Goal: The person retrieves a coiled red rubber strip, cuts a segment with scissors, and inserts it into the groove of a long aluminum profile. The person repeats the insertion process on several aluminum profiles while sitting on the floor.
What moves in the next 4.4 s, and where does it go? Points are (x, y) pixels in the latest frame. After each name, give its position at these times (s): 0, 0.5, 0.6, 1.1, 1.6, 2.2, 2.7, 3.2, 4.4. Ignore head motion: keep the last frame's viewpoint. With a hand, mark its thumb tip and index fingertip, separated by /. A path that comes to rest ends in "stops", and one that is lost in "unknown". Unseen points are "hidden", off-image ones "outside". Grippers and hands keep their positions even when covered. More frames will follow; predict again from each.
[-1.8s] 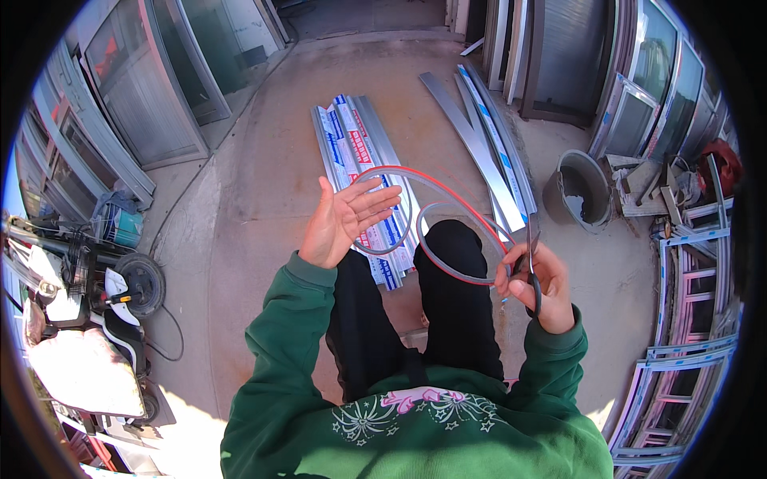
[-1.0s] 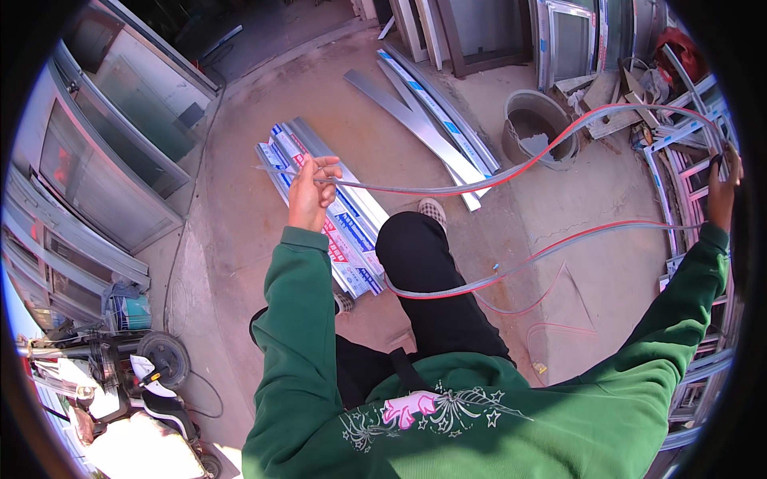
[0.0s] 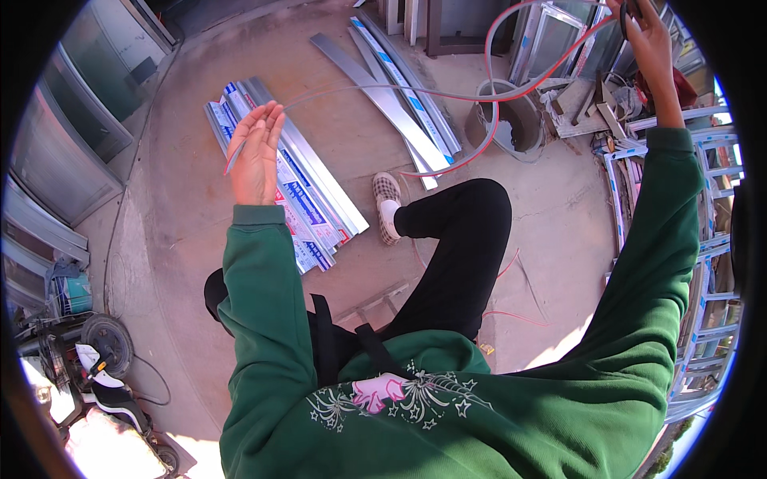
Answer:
red and grey rubber strip: (539, 79) (607, 216) (547, 215) (410, 208) (458, 181) (474, 197) (466, 179) (454, 159) (448, 156)
black-handled scissors: (678, 141) (715, 218) (672, 203) (398, 164) (374, 161) stops
long grooved aluminum profile: (314, 153) (314, 153) (314, 153) (314, 153) (314, 153) (314, 153) (316, 112) (320, 95) (343, 97)
left hand: (254, 119)/(265, 108) (380, 144)/(390, 154) (374, 151)/(382, 160) (370, 195)/(377, 201) (377, 194)/(383, 200) (334, 214)/(337, 213) (358, 203)/(348, 198) (359, 194)/(346, 180) (335, 140)/(343, 139)

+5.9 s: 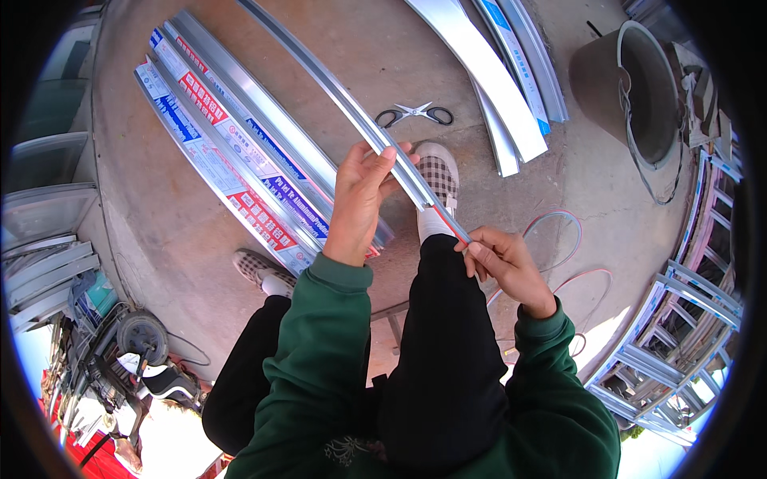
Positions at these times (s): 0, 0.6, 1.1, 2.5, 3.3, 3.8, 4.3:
red and grey rubber strip: (578, 234) (577, 284) (573, 282) (553, 243) (570, 282) (566, 286) (569, 266)
long grooved aluminum profile: (338, 96) (349, 97) (351, 99) (312, 57) (339, 82) (318, 62) (309, 53)
left hand: (390, 146)/(396, 142) (403, 152)/(404, 146) stops
right hand: (468, 240)/(457, 248) (476, 248)/(467, 256) (479, 254)/(470, 262) (452, 216)/(443, 223) (477, 245)/(469, 253) (476, 242)/(468, 251) (472, 239)/(465, 246)

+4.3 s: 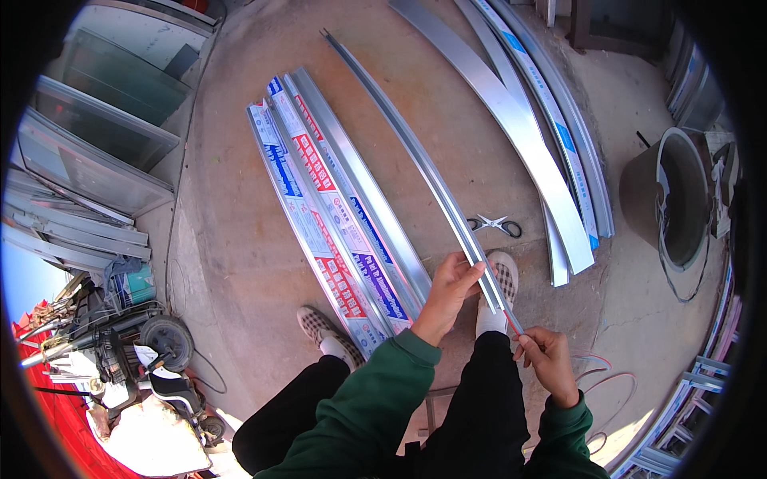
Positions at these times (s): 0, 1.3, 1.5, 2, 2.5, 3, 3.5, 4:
red and grey rubber strip: (597, 362) (596, 347) (597, 346) (599, 344) (600, 319) (599, 325) (598, 322) (607, 326)
black-handled scissors: (493, 224) (493, 224) (493, 224) (493, 224) (485, 223) (523, 207) (485, 292) (490, 277)
long grooved aluminum profile: (418, 156) (418, 157) (420, 158) (389, 180) (323, 211) (319, 220) (334, 239) (349, 237)
left hand: (480, 262)/(481, 257) (468, 237)/(469, 227) (478, 248)/(475, 228) (461, 261)/(454, 237) (417, 265)/(405, 242) (410, 256)/(391, 235) (392, 236)/(379, 222) (417, 243)/(402, 227)
right hand: (521, 336)/(515, 341) (508, 317)/(500, 320) (509, 314)/(502, 317) (512, 298)/(508, 302) (512, 235)/(510, 228) (529, 218)/(524, 199) (476, 297)/(476, 311) (478, 280)/(481, 300)

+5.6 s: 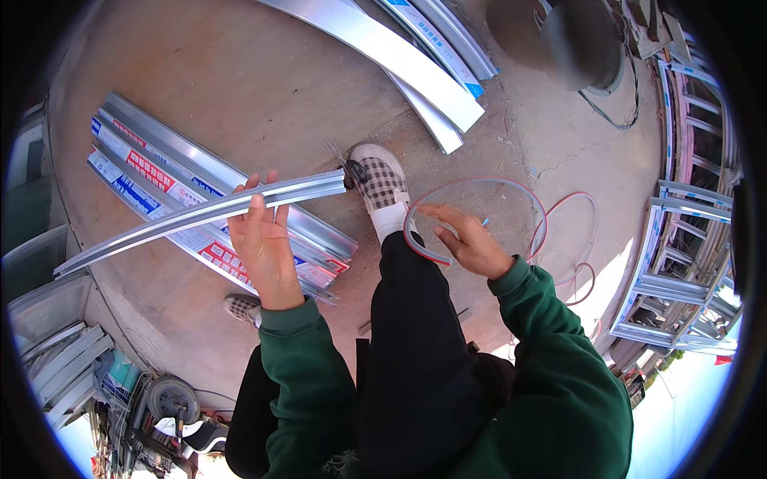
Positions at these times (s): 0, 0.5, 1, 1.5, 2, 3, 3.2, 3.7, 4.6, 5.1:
red and grey rubber strip: (537, 204) (536, 200) (516, 234) (519, 215) (506, 242) (512, 239) (526, 232) (532, 220) (541, 193) (534, 177)
left hand: (255, 197)/(245, 185) (259, 194)/(250, 179) (226, 202)/(227, 184) (226, 210)/(231, 191) (232, 211)/(235, 195) (245, 209)/(245, 194) (233, 210)/(233, 195) (252, 209)/(244, 196) (263, 205)/(256, 191) (255, 209)/(248, 197)
right hand: (440, 231)/(424, 209) (434, 263)/(423, 258) (404, 206)/(406, 191) (383, 205)/(381, 176) (358, 213)/(352, 205) (364, 215)/(366, 204) (393, 206)/(390, 205) (364, 215)/(360, 218) (374, 207)/(371, 207) (378, 204)/(376, 211)

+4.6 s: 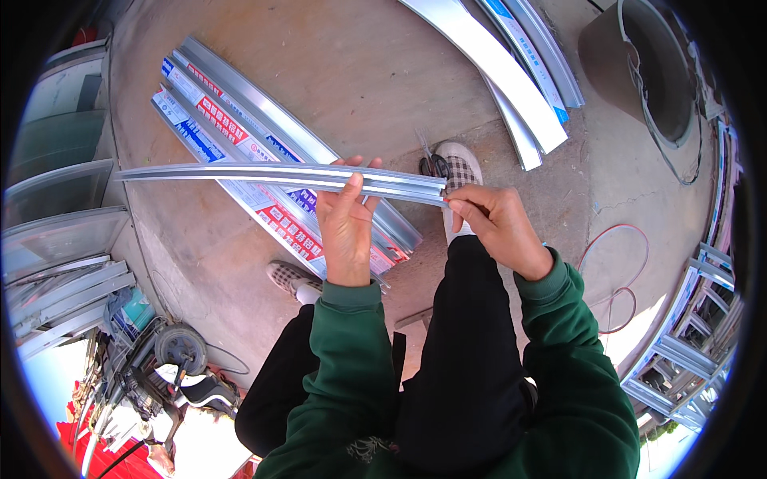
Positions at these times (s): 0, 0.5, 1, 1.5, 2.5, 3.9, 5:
red and grey rubber strip: (611, 228) (609, 212) (609, 200) (598, 186) (606, 179) (594, 161) (575, 149)
long grooved aluminum profile: (285, 174) (275, 181) (279, 173) (276, 182) (271, 192) stops
left hand: (348, 177)/(341, 162) (339, 180)/(331, 166) (359, 180)/(348, 166) (359, 184)/(354, 172) (332, 179)/(342, 176) stops
right hand: (459, 205)/(454, 205) (463, 203)/(459, 209) (458, 212)/(456, 216) (462, 213)/(459, 218) (445, 206)/(445, 210) (476, 206)/(473, 211) (445, 199)/(444, 206)

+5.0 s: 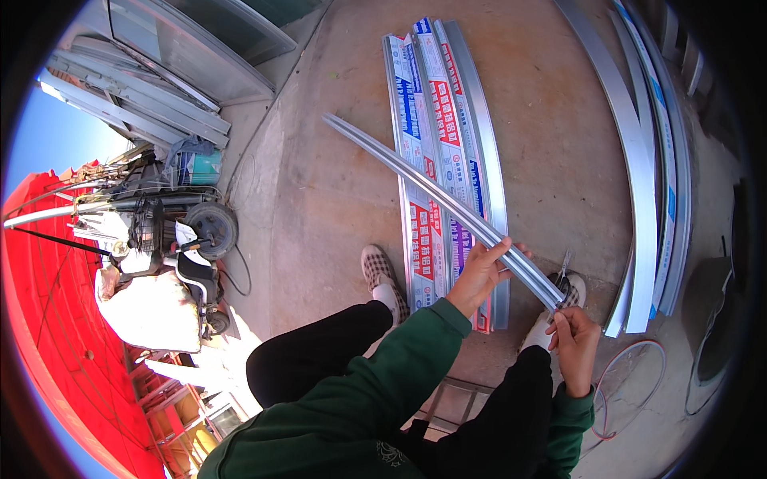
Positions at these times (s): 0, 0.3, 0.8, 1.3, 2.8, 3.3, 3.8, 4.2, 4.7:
red and grey rubber strip: (641, 342) (643, 343) (643, 341) (621, 353) (634, 343) (630, 342) (628, 357) stops
black-handled scissors: (562, 278) (562, 278) (562, 278) (559, 277) (569, 287) (579, 291) (597, 297) (604, 289) (604, 289)
long grooved aluminum profile: (446, 201) (443, 200) (440, 205) (434, 211) (454, 203) (458, 209) (471, 204) (520, 174) (512, 164)
left hand: (506, 239)/(510, 244) (505, 239)/(508, 242) (502, 235)/(502, 231) (501, 219)/(492, 210) (497, 202)/(489, 188) (505, 213)/(499, 197) (521, 217)/(518, 205) (547, 250)/(546, 241) (525, 246)/(513, 266)
right hand: (559, 314)/(553, 318) (556, 310)/(550, 315) (571, 307)/(575, 306) (549, 286)/(558, 286) (554, 304)/(551, 279) (557, 289)/(545, 292) (574, 293)/(565, 307) (576, 295)/(572, 297) (521, 305)/(526, 307)

